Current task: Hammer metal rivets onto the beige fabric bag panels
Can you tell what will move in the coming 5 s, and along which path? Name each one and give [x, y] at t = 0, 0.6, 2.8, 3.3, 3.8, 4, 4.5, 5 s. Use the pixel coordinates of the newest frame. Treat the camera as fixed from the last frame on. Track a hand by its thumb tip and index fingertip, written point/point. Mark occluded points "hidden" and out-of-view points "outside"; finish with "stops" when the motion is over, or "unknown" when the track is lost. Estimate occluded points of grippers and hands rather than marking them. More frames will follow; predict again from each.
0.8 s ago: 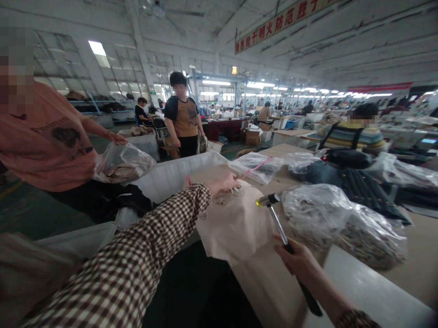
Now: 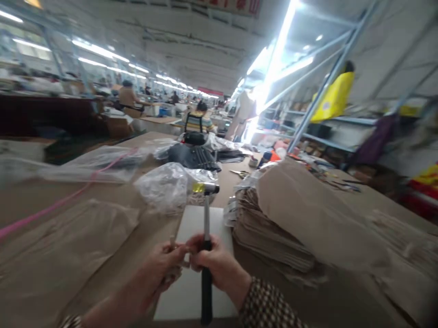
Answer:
mallet with yellow and black head: [207, 244] [300, 156] [223, 184] [187, 197] [191, 230] [185, 242] [196, 224] [195, 239]
bunch of small beige rivet tabs: [175, 257] [184, 258] [110, 276] [122, 268] [144, 280] [158, 275] [171, 263] [181, 252]
beige fabric bag panel: [311, 211] [298, 199] [218, 253] [249, 254] [190, 309] stops
left hand: [197, 243]/[191, 252] [194, 251]/[187, 257] [124, 260]/[123, 263] [136, 255]/[134, 257] [158, 264]/[159, 266] [175, 261]/[179, 261] [188, 245]/[187, 253] [192, 249]/[188, 252]
right hand: [194, 262]/[191, 250] [298, 160]/[293, 154] [223, 195]/[233, 199] [177, 227]/[186, 229] [173, 246]/[176, 240] [166, 263]/[170, 253] [189, 240]/[191, 239] [188, 248]/[190, 250]

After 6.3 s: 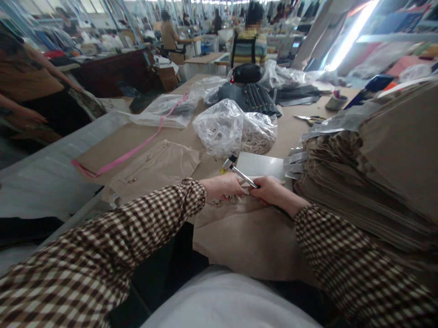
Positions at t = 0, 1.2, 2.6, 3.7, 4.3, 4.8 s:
mallet with yellow and black head: [255, 185] [287, 213] outside hidden hidden [264, 179]
bunch of small beige rivet tabs: [236, 194] [230, 198] hidden [188, 199] [190, 198] [218, 197]
beige fabric bag panel: [404, 141] [404, 141] outside hidden hidden [258, 236]
right hand: [252, 192]/[251, 195] [291, 219]/[280, 206] outside unknown

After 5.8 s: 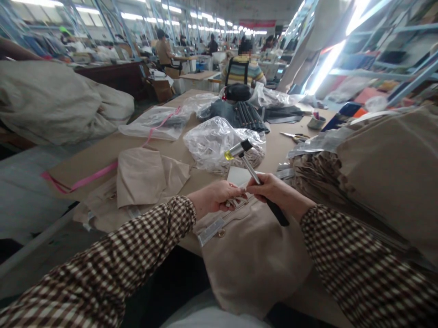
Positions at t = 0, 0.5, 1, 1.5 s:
mallet with yellow and black head: [259, 182] [258, 189] [255, 195] [252, 196]
bunch of small beige rivet tabs: [233, 200] [239, 201] [233, 209] [230, 212]
left hand: [251, 191]/[244, 198] [251, 201]/[243, 203] [245, 207]/[242, 206] [240, 207]/[238, 208]
right hand: [246, 190]/[250, 192] [247, 194]/[248, 196] [251, 201]/[251, 202] [248, 199]/[248, 200]

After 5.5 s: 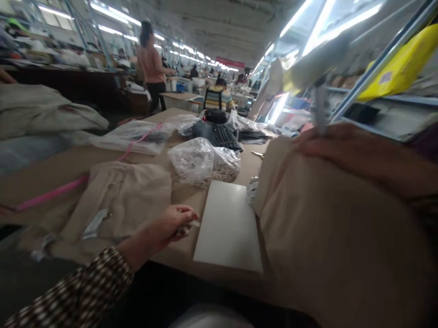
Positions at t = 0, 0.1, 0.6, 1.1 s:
mallet with yellow and black head: hidden [240, 181] [236, 200] [234, 208]
bunch of small beige rivet tabs: [188, 226] [187, 227] [158, 203] [208, 220]
beige fabric bag panel: hidden [264, 242] [213, 269] [213, 269]
left hand: [202, 213]/[195, 220] [203, 213]/[196, 219] [171, 188]/[168, 192] [222, 201]/[216, 210]

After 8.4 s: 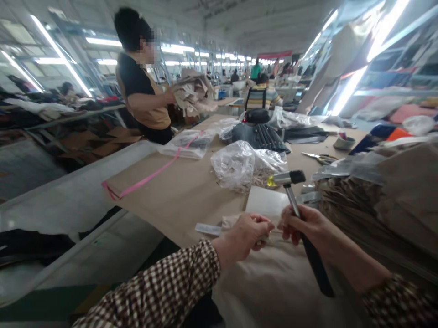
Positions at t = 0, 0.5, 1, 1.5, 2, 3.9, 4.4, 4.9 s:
mallet with yellow and black head: [301, 225] [285, 217] [279, 224] [279, 224] [317, 248] hidden hidden hidden
bunch of small beige rivet tabs: [263, 238] [260, 227] hidden hidden hidden hidden hidden [229, 215]
beige fabric bag panel: [411, 182] [411, 182] [411, 182] [411, 182] [411, 182] outside outside hidden
left hand: [283, 223]/[273, 230] [274, 223]/[269, 225] [273, 230]/[264, 231] [267, 231]/[259, 232] [262, 231]/[257, 233] unknown
right hand: [279, 215]/[282, 221] [272, 224]/[276, 225] [274, 231]/[275, 233] [272, 227]/[274, 230] [305, 249]/[298, 243] outside unknown

